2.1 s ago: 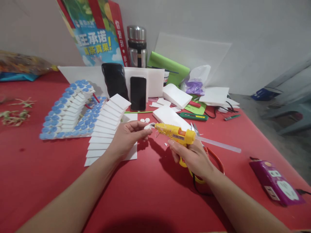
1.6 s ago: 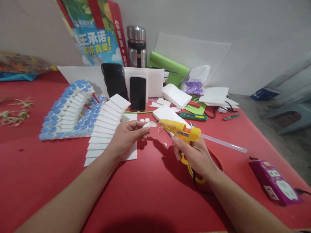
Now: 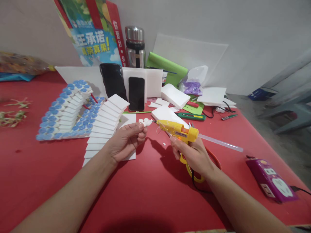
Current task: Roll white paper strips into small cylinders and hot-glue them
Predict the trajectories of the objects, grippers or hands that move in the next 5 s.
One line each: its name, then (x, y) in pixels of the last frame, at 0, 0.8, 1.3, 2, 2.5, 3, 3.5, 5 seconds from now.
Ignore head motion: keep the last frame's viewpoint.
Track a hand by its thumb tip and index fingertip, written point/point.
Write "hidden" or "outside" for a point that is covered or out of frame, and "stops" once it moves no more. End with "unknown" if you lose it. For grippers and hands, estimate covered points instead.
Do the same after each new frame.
yellow hot glue gun: (183, 133) (180, 135) (180, 134) (186, 128) (218, 127) (221, 134) stops
left hand: (147, 127)/(143, 129) (147, 127)/(145, 128) (147, 127)/(145, 128) (147, 128)/(145, 130) (150, 129)/(147, 131) (148, 129)/(145, 130) (145, 130)/(145, 130) (152, 129)/(150, 129)
right hand: (171, 137)/(178, 154) (168, 139)/(177, 159) (168, 138)/(177, 159) (175, 132)/(180, 151) (209, 128)/(208, 132) (218, 148)/(224, 147) (152, 125)/(144, 114) (152, 132)/(148, 122)

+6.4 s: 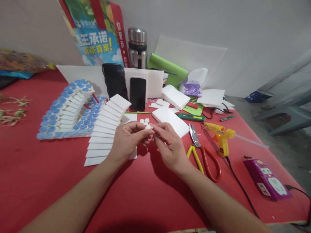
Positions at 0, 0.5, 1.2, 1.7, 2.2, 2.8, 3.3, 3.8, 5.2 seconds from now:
left hand: (152, 130)/(149, 132) (152, 131)/(147, 132) (153, 132)/(145, 133) (152, 131)/(144, 133) (151, 131)/(145, 132) (153, 126)/(154, 125) (153, 127)/(151, 125) (151, 125)/(149, 124) (154, 130)/(152, 122)
right hand: (158, 136)/(147, 124) (159, 139)/(147, 123) (156, 141)/(146, 121) (155, 140)/(145, 123) (158, 138)/(146, 126) (159, 135)/(151, 121) (159, 133)/(152, 125) (164, 135)/(151, 127) (165, 126)/(164, 129)

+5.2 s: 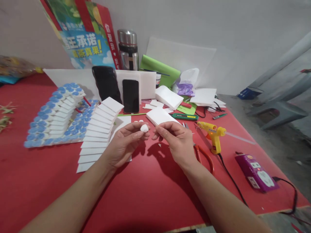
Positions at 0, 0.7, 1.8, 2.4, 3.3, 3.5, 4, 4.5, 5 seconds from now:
small rolled white paper strip: (144, 128) (144, 128) (141, 126) (144, 131) (147, 134) (147, 134) stops
left hand: (146, 133)/(144, 125) (146, 131)/(144, 124) (143, 128)/(141, 124) (146, 134)/(145, 127) (150, 137)/(149, 132) (150, 137)/(149, 133) (154, 140)/(146, 136) (151, 137)/(152, 135) (149, 138)/(155, 134)
right hand: (157, 128)/(156, 131) (157, 129)/(150, 128) (155, 131)/(153, 132) (160, 124)/(159, 139) (150, 130)/(154, 132) (150, 130)/(154, 132) (150, 131)/(155, 134) (157, 124)/(160, 138) (145, 136)/(151, 141)

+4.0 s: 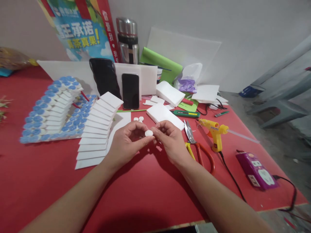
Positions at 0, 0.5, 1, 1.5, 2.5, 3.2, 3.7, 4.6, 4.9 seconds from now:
small rolled white paper strip: (149, 133) (150, 132) (150, 132) (147, 129) (142, 124) (147, 128) (149, 130) (150, 131) (151, 134)
left hand: (154, 137)/(146, 133) (152, 134)/(153, 132) (150, 135)/(156, 131) (149, 131)/(152, 125) (145, 126)/(143, 121) (149, 129)/(146, 123) (151, 131)/(149, 126) (152, 135)/(150, 129) (153, 137)/(154, 130)
right hand: (150, 128)/(156, 131) (159, 120)/(161, 136) (145, 133)/(151, 139) (148, 129)/(149, 136) (157, 122)/(160, 135) (149, 133)/(152, 131) (151, 133)/(153, 135) (172, 150)/(165, 140) (159, 148)/(152, 135)

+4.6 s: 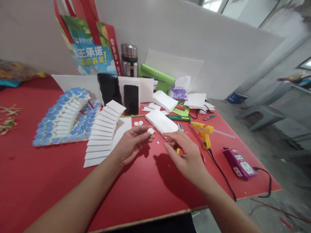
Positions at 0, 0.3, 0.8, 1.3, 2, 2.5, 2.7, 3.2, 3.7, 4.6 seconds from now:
left hand: (152, 133)/(151, 129) (153, 134)/(154, 130) (149, 130)/(147, 125) (152, 132)/(151, 127) (153, 133)/(154, 129) (153, 132)/(152, 127) (153, 132)/(153, 128) (154, 134)/(155, 130) (151, 131)/(147, 126) (146, 129)/(144, 124)
right hand: (169, 144)/(163, 136) (158, 144)/(152, 133) (162, 127)/(158, 122) (155, 128)/(156, 131) (151, 132)/(155, 133) (152, 131)/(153, 132) (151, 131)/(154, 132) (151, 134)/(154, 134) (156, 127)/(158, 131) (189, 153)/(190, 147)

